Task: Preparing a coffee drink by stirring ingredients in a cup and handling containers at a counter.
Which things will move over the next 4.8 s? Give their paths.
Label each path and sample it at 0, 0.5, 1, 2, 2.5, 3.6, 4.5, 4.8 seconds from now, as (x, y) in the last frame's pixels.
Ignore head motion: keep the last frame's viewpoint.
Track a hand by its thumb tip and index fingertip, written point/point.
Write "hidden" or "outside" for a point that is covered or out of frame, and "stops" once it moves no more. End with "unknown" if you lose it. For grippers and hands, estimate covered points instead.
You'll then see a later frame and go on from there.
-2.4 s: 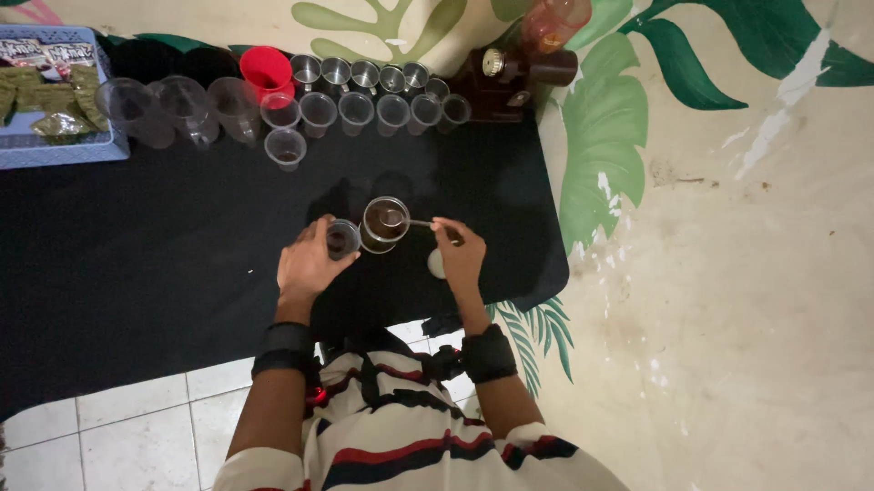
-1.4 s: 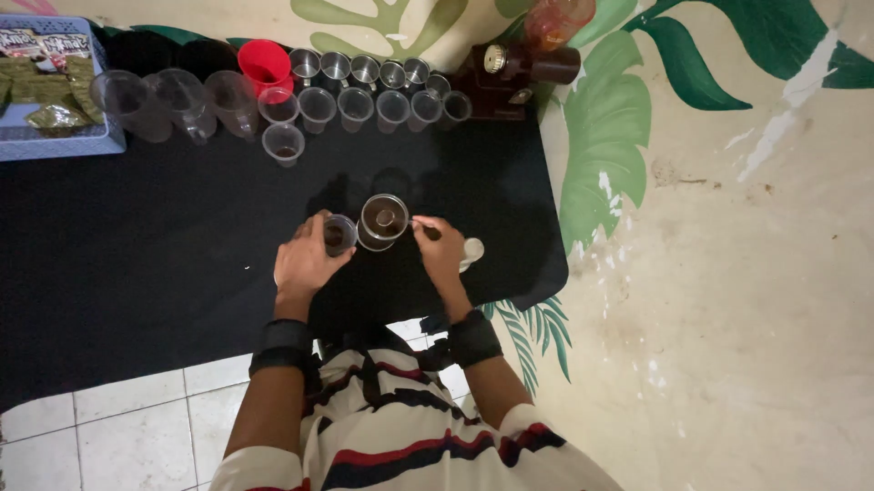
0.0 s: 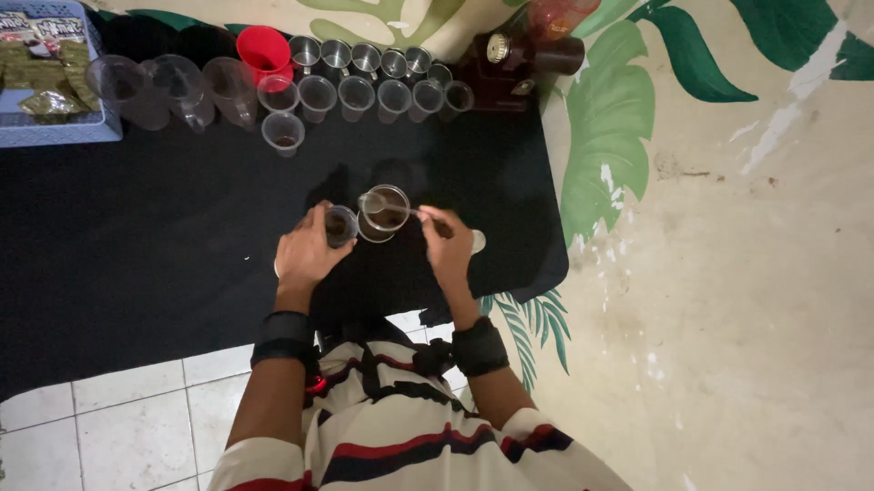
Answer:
small metal spoon: (399, 209) (401, 214) (415, 216) (408, 209) (402, 209) (385, 210) (397, 216) (409, 215)
right hand: (422, 217)/(421, 208) (408, 213)/(409, 209) (436, 222)/(438, 215) (423, 211)/(423, 203) (410, 211)/(411, 205) (414, 220)/(413, 211) (410, 217)/(409, 212) (435, 221)/(434, 214)

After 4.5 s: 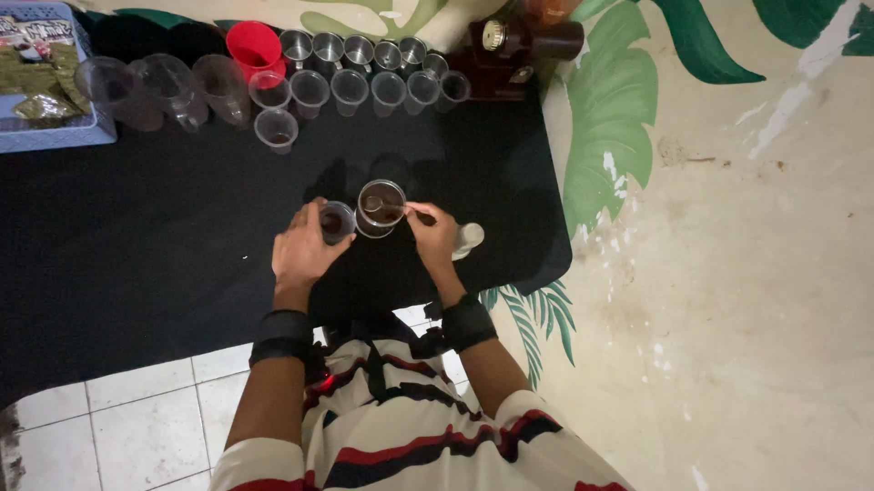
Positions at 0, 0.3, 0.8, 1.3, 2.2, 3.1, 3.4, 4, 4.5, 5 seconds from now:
small metal spoon: (395, 207) (406, 206) (370, 217) (409, 204) (394, 208) (392, 208) (395, 211) (397, 214) (390, 218) (404, 205)
right hand: (408, 209)/(407, 203) (433, 212)/(432, 205) (396, 222)/(393, 211) (420, 204)/(423, 197) (395, 208)/(397, 200) (393, 221)/(393, 215) (400, 222)/(399, 213) (408, 219)/(408, 213) (420, 223)/(420, 215) (418, 207)/(421, 198)

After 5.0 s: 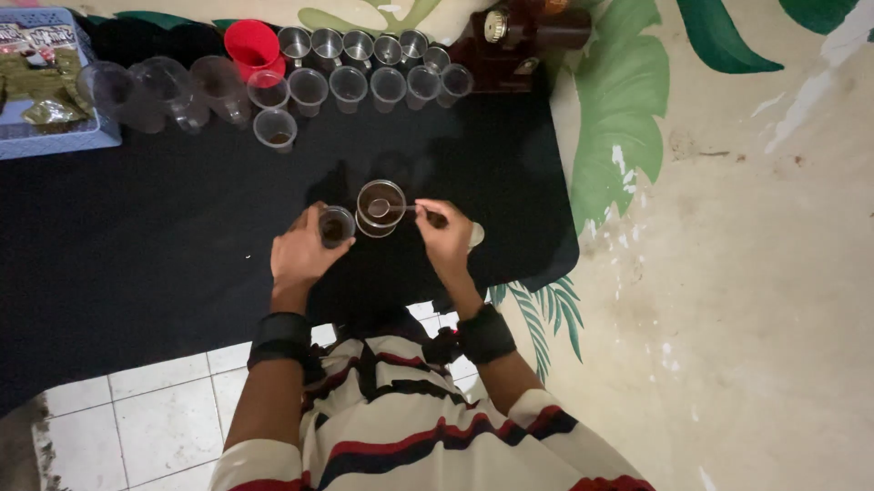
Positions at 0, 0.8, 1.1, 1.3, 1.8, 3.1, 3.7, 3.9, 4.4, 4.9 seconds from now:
small metal spoon: (402, 207) (394, 207) (361, 217) (376, 210) (400, 203) (358, 220) (405, 198) (394, 197) (400, 194) (369, 208)
right hand: (416, 209)/(419, 200) (416, 209)/(416, 200) (380, 222)/(375, 212) (399, 212)/(397, 204) (408, 205)/(409, 199) (376, 223)/(372, 212) (420, 199)/(419, 192) (403, 201)/(403, 193) (430, 197)/(426, 187) (389, 209)/(385, 198)

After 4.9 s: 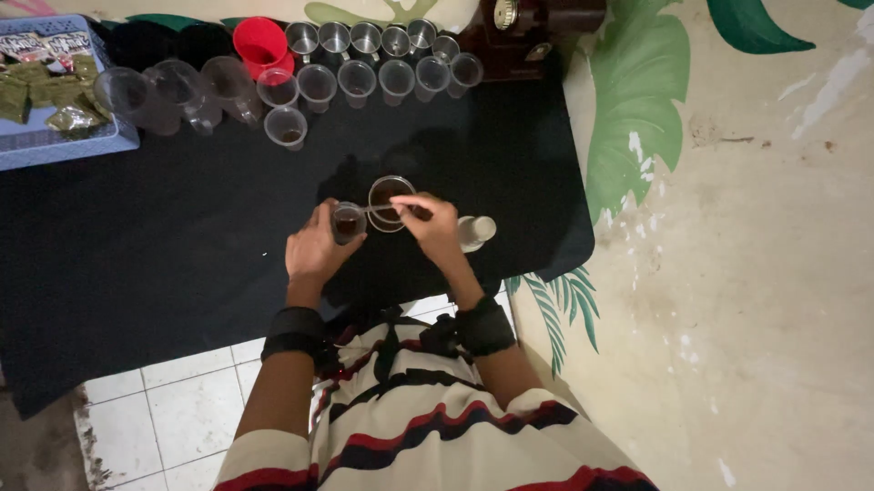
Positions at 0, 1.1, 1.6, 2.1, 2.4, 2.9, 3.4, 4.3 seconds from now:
small metal spoon: (377, 209) (406, 198) (410, 198) (383, 204) (421, 194) (406, 203) (413, 196) (411, 198)
right hand: (397, 210)/(393, 199) (419, 198)/(415, 190) (442, 199)/(436, 189) (409, 205)/(404, 194) (443, 196)/(439, 186) (420, 203)/(417, 195) (444, 198)/(439, 188) (426, 199)/(424, 187)

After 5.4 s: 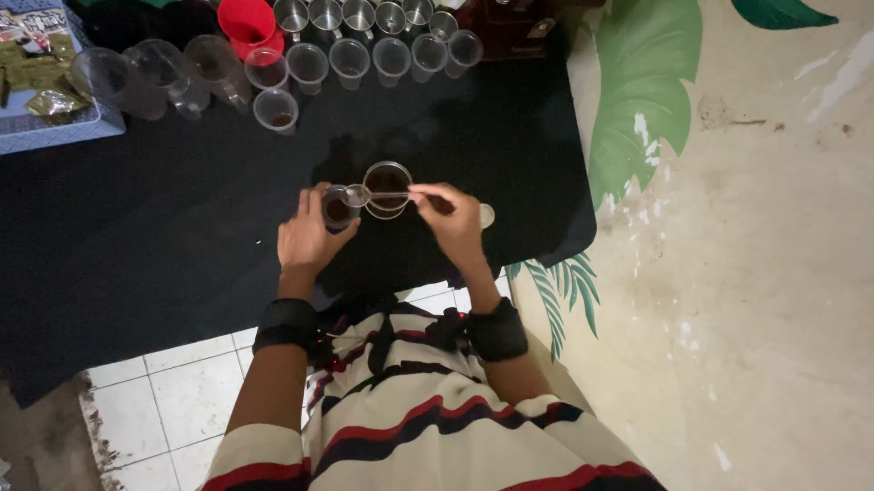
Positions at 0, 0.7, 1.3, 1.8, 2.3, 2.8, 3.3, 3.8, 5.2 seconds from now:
small metal spoon: (385, 195) (404, 187) (404, 187) (378, 193) (392, 183) (402, 190) (410, 187) (366, 198) (413, 191)
right hand: (416, 199)/(411, 190) (421, 187)/(418, 179) (416, 189)/(414, 180) (401, 197)/(396, 186) (421, 186)/(417, 175) (414, 192)/(412, 183) (432, 190)/(428, 182) (389, 202)/(384, 189) (433, 193)/(429, 187)

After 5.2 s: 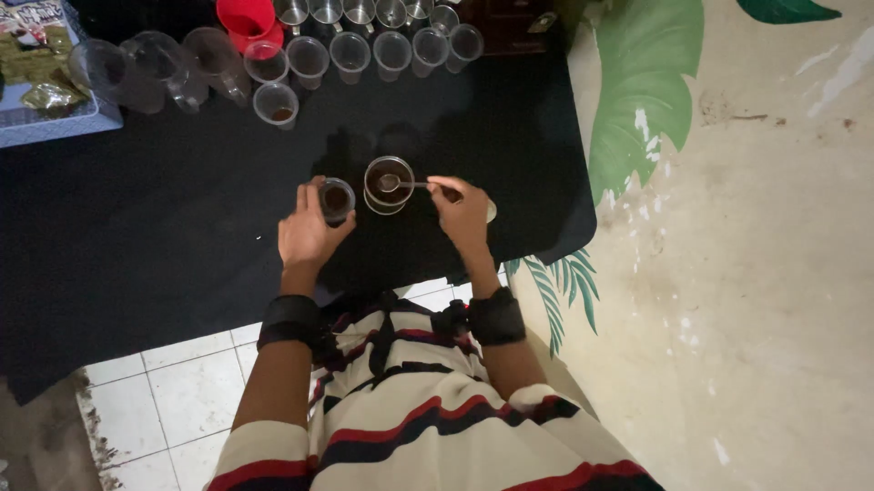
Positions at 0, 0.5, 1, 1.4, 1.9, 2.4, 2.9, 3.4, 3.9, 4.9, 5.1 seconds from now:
small metal spoon: (412, 184) (367, 191) (411, 180) (408, 185) (413, 185) (371, 190) (407, 174) (409, 183) stops
right hand: (432, 186)/(428, 180) (390, 196)/(384, 182) (427, 183)/(423, 174) (420, 187)/(416, 179) (427, 186)/(423, 178) (395, 195)/(390, 182) (436, 178)/(434, 167) (422, 185)/(419, 176) (432, 185)/(429, 177) (431, 179)/(431, 170) (425, 184)/(422, 174)

